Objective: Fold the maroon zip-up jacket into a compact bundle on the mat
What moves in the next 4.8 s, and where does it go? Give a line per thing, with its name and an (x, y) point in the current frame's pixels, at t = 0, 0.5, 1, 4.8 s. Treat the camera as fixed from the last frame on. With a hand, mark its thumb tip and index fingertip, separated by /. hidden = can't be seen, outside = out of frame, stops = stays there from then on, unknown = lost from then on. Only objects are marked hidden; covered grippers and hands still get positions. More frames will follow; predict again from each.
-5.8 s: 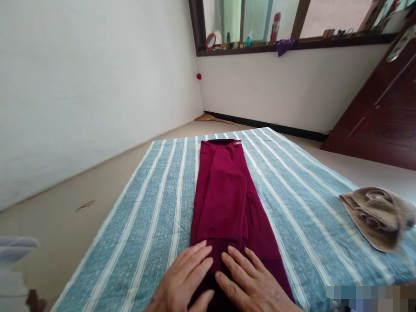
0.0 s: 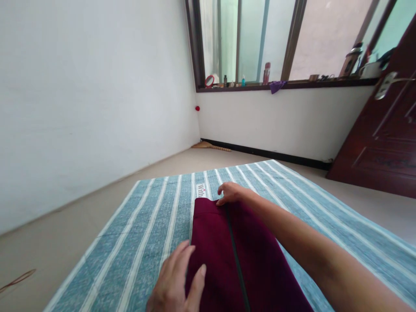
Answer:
maroon zip-up jacket: (233, 260) (238, 257) (239, 265) outside
left hand: (202, 268)/(196, 247) (233, 254)/(222, 229) (228, 243)/(219, 227) outside
right hand: (218, 205)/(218, 197) (220, 222)/(219, 209) (240, 215)/(239, 205) (267, 252)/(264, 261)

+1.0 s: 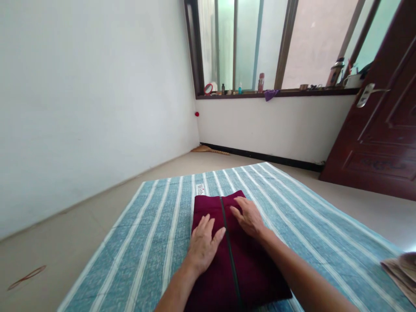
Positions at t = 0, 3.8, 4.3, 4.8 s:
maroon zip-up jacket: (231, 247) (209, 286) outside outside
left hand: (222, 230)/(215, 219) (150, 303)/(155, 285) (203, 255)/(201, 255) (213, 240)/(211, 250)
right hand: (232, 208)/(232, 200) (249, 231)/(248, 240) unknown

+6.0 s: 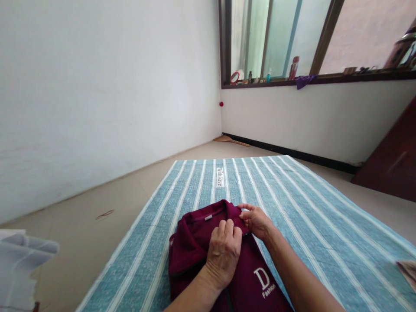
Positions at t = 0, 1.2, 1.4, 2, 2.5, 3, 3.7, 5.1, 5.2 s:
maroon zip-up jacket: (222, 264) (223, 280) (224, 282) (223, 275) (224, 275) (224, 277) (222, 278) (222, 271) (222, 272)
left hand: (231, 233)/(236, 238) (184, 248)/(201, 241) unknown
right hand: (240, 217)/(239, 207) (228, 229)/(225, 231) (231, 237)/(228, 237) (213, 273)/(228, 236) (215, 273)/(231, 235) (218, 272)/(231, 236) stops

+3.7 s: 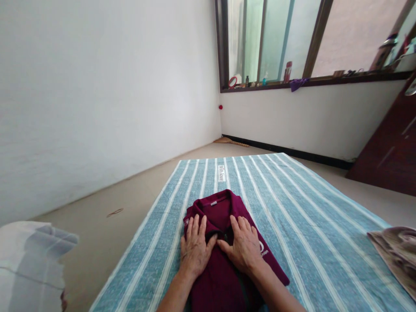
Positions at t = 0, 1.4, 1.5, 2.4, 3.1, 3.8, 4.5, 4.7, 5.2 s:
right hand: (221, 241)/(232, 217) (222, 241)/(232, 217) (222, 241)/(232, 217) (222, 241)/(232, 217) (223, 241)/(232, 217) (222, 241)/(232, 217) (223, 237)/(232, 217) (230, 226)/(234, 214) (242, 210)/(243, 212)

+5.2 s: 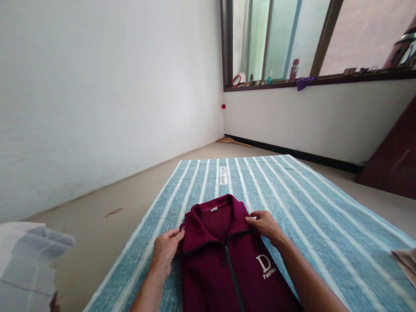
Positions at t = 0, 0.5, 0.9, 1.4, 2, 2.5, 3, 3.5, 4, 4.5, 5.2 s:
left hand: (187, 231)/(186, 232) (188, 227)/(186, 224) (190, 227)/(185, 224) (188, 226)/(182, 224) (187, 226)/(182, 224) (187, 226)/(183, 223) (179, 228)/(175, 228) (225, 291)/(226, 257) (239, 297)/(235, 261) (246, 301)/(247, 263) (246, 305)/(246, 263)

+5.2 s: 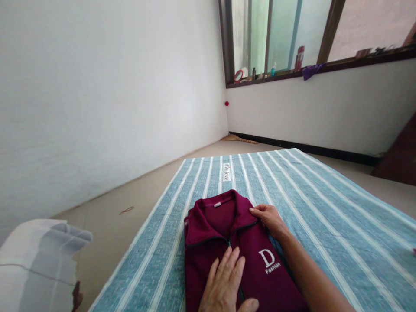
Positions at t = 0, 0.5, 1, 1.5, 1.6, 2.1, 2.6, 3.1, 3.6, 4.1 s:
left hand: (248, 300)/(247, 258) (223, 264)/(212, 237) (223, 267)/(214, 240) (211, 253)/(210, 239) (211, 254)/(210, 239) (193, 245)/(193, 238) (191, 242)/(182, 238) (197, 237)/(196, 237) (197, 237)/(194, 234) (198, 237)/(197, 232)

